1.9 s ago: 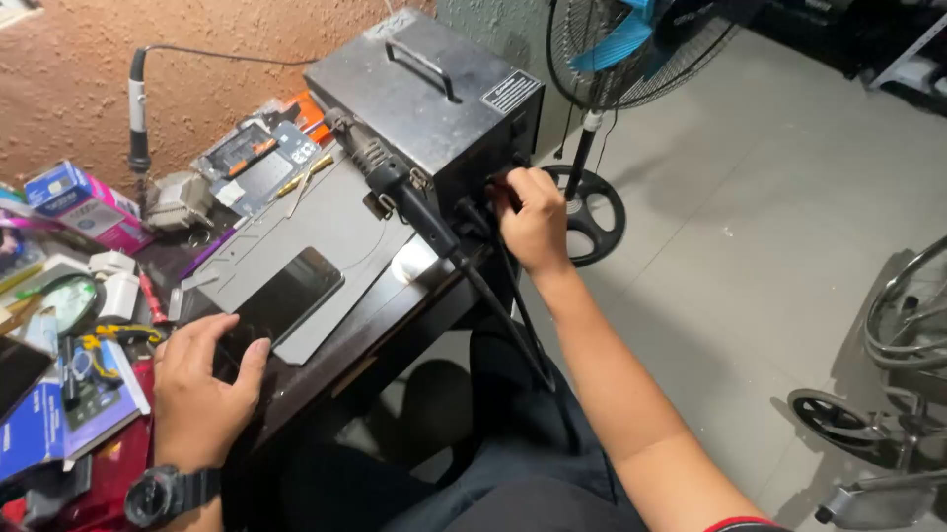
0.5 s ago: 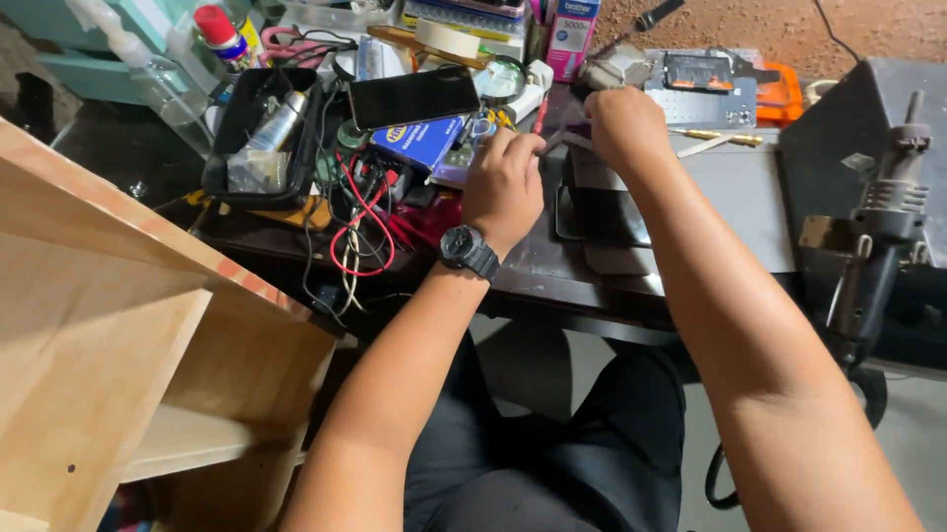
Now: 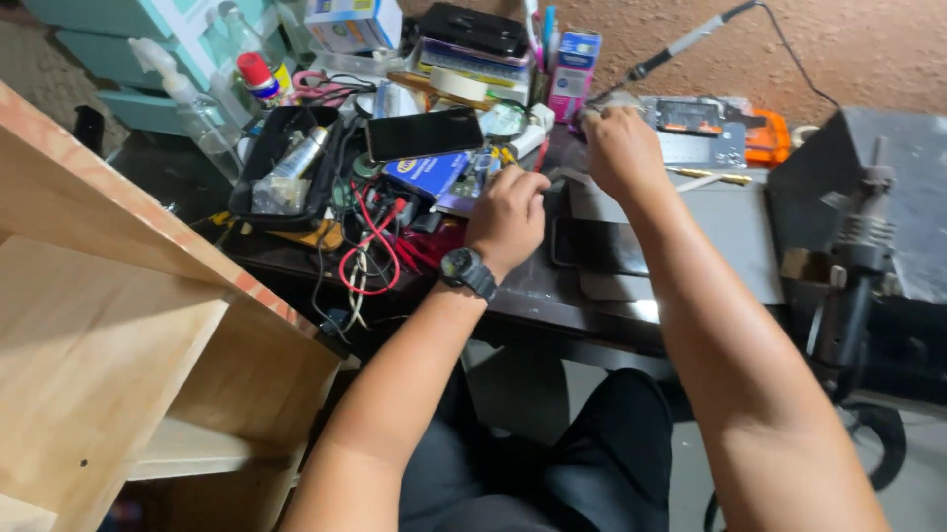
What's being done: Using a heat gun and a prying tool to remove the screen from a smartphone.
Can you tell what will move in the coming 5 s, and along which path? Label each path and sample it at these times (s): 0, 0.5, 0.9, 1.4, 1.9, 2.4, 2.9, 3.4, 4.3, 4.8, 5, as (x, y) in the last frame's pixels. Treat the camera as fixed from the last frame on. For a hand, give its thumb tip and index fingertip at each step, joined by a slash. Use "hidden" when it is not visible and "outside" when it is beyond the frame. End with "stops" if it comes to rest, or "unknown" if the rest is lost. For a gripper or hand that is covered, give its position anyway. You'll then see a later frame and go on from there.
black smartphone with exposed back: (607, 247) (607, 247) (607, 241) (608, 239) (598, 185) (565, 160) (555, 161) (560, 163) (580, 178) (582, 208) (583, 212)
purple-handled prying knife: (614, 201) (695, 251) (703, 256) (704, 257) (715, 244) (673, 231) (645, 239) (642, 239) (707, 227) (712, 212) (702, 220)
left hand: (537, 197)/(547, 186) (554, 211)/(558, 196) (605, 274)/(621, 212) (615, 273)/(626, 214) (626, 198)/(610, 131) (556, 107)/(595, 136) (541, 108)/(620, 136) (546, 117)/(621, 144) (610, 204)/(597, 126) (592, 243)/(616, 158) (590, 247)/(620, 165)
right hand: (596, 140)/(593, 135) (706, 252)/(704, 244) (696, 252)/(709, 241) (695, 252)/(705, 244) (699, 232)/(704, 229) (646, 217)/(650, 215) (611, 228)/(613, 224) (607, 230)/(608, 226) (667, 212)/(680, 205) (670, 206)/(681, 196) (664, 214)/(673, 203)

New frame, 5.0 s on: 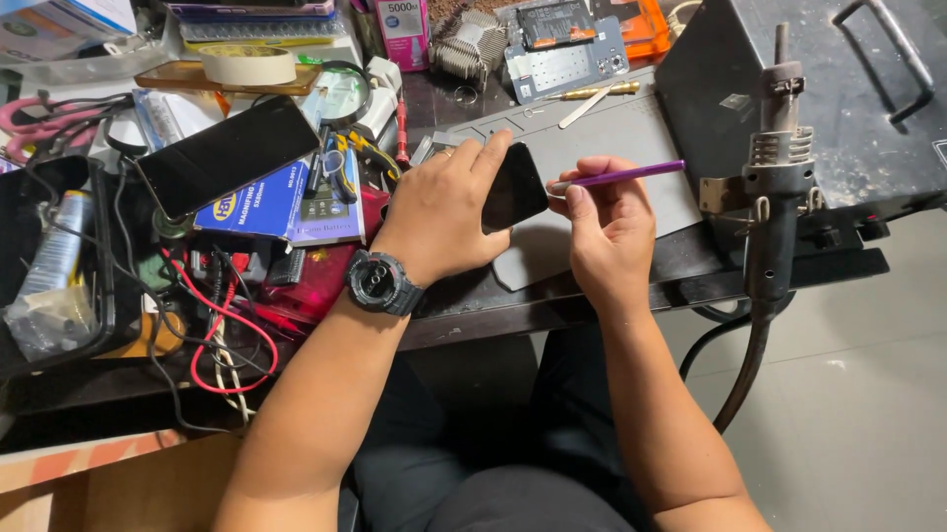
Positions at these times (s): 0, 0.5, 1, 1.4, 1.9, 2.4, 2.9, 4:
purple-handled prying knife: (617, 176) (618, 187) (613, 184) (601, 186) (597, 184) (599, 184) (587, 198) (611, 182)
right hand: (575, 183)/(580, 165) (574, 191)/(583, 172) (568, 191)/(577, 172) (560, 194)/(567, 180) (559, 190)/(563, 182) (558, 191)/(563, 185) (555, 194)/(554, 188) (562, 190)/(569, 181)

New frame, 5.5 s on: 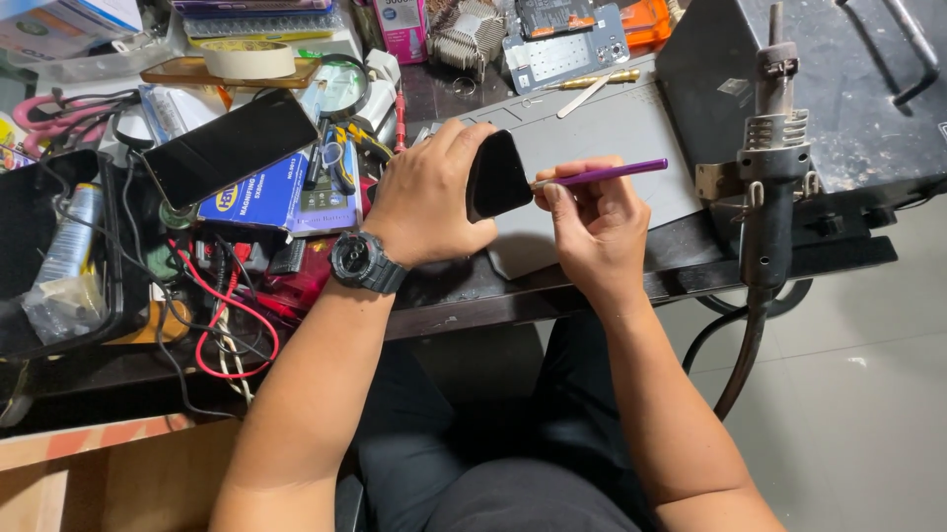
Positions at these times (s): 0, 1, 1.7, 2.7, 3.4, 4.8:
black smartphone with exposed back: (471, 183) (470, 181) (453, 175) (446, 168) (456, 169) (461, 178)
purple-handled prying knife: (599, 174) (600, 170) (573, 114) (553, 90) (559, 122) (561, 132)
left hand: (487, 221)/(495, 128) (486, 217)/(495, 127) (485, 207)/(482, 126) (482, 208)/(481, 120) (476, 201)/(467, 118) (485, 210)/(472, 128)
right hand: (551, 183)/(560, 175) (551, 183)/(561, 172) (535, 156)/(535, 142) (523, 150)/(524, 140) (529, 148)/(530, 140) (532, 158)/(531, 150)

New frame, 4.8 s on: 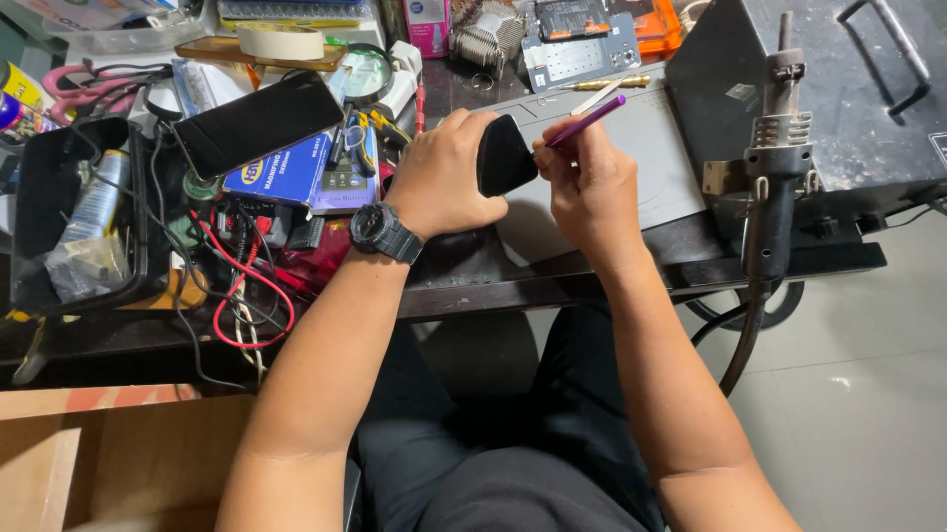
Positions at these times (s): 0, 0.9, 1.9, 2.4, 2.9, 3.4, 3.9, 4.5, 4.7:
black smartphone with exposed back: (479, 166) (483, 167) (486, 173) (495, 175) (497, 178) stops
purple-handled prying knife: (580, 124) (591, 139) (593, 142) (612, 135) (616, 128) (605, 133) (583, 132) (583, 119) (585, 115)
left hand: (501, 198)/(493, 118) (504, 198)/(501, 120) (508, 203)/(507, 129) (512, 212)/(518, 131) (501, 215)/(529, 131) (501, 215)/(528, 133) (504, 217)/(525, 137) (517, 221)/(523, 152) (517, 221)/(522, 146)
right hand: (550, 149)/(550, 139) (554, 160)/(557, 152) (558, 161)/(560, 153) (569, 148)/(574, 139) (569, 141)/(575, 129) (564, 144)/(568, 136) (556, 142)/(556, 134) stops

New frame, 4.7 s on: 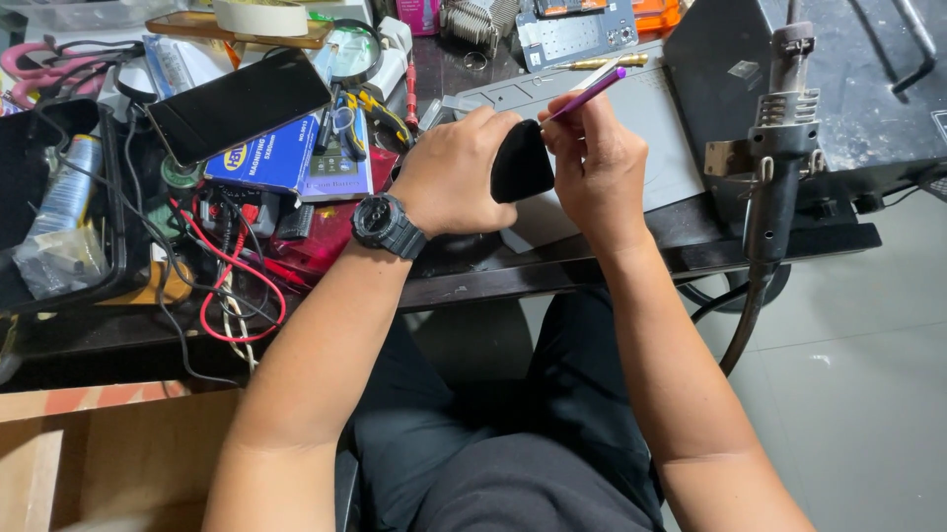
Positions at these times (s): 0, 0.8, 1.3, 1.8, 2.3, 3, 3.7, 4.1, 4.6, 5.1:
black smartphone with exposed back: (494, 170) (495, 171) (497, 173) (491, 145) (498, 138) (492, 115) (489, 97) (488, 115) (494, 121) (521, 113)
purple-handled prying knife: (586, 95) (594, 106) (597, 110) (646, 87) (638, 93) (620, 104) (603, 97) (604, 98) (571, 121) (540, 130)
left hand: (514, 207)/(519, 128) (509, 204)/(520, 123) (517, 205)/(530, 140) (511, 183)/(511, 93) (506, 173)/(516, 79) (537, 139)/(494, 49) (512, 107)/(488, 82) (510, 109)/(489, 98) (502, 78)/(470, 80) (491, 80)/(478, 90)
right hand: (560, 122)/(554, 114) (562, 131)/(561, 122) (563, 124)/(563, 120) (590, 101)/(598, 92) (585, 115)/(592, 106) (572, 125)/(579, 115) (559, 126)/(567, 116) (563, 127)/(567, 116) (572, 143)/(560, 134) (501, 182)/(552, 122)

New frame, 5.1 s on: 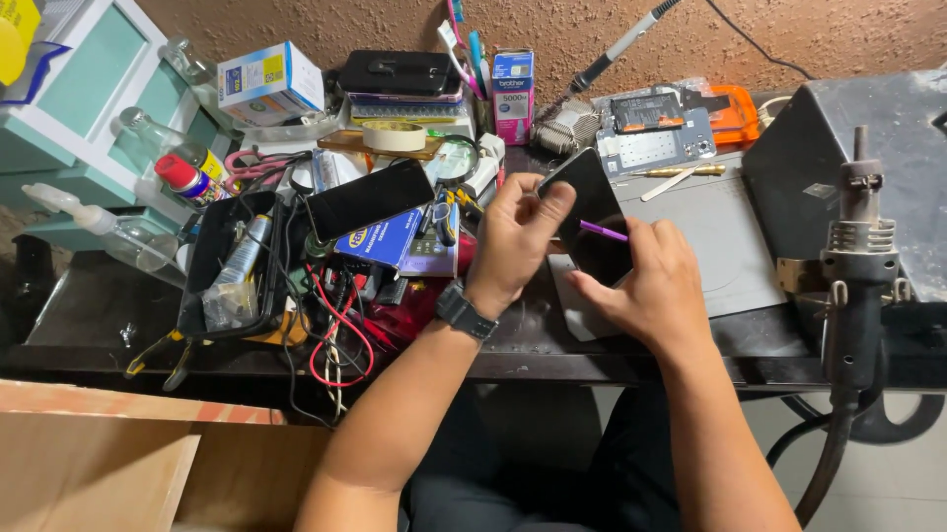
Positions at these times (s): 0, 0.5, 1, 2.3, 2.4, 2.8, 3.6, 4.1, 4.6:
black smartphone with exposed back: (589, 217) (582, 237) (578, 239) (592, 231) (593, 227) (548, 224) (561, 248) (565, 256) (566, 256)
purple-handled prying knife: (607, 232) (599, 252) (600, 251) (609, 244) (609, 241) (633, 223) (687, 198) (684, 204) (681, 207)
left hand: (563, 191)/(552, 197) (535, 186)/(539, 200) (532, 200)/(536, 200) (539, 196)/(542, 198) (550, 192)/(553, 195) (530, 192)/(527, 181) (590, 210)/(570, 195) (597, 214)/(580, 201) (601, 214)/(580, 198)
right hand: (567, 274)/(618, 226) (573, 293)/(608, 258) (572, 294)/(610, 259) (577, 292)/(626, 250) (577, 286)/(626, 246) (629, 235)/(618, 228) (629, 201)/(635, 194) stops

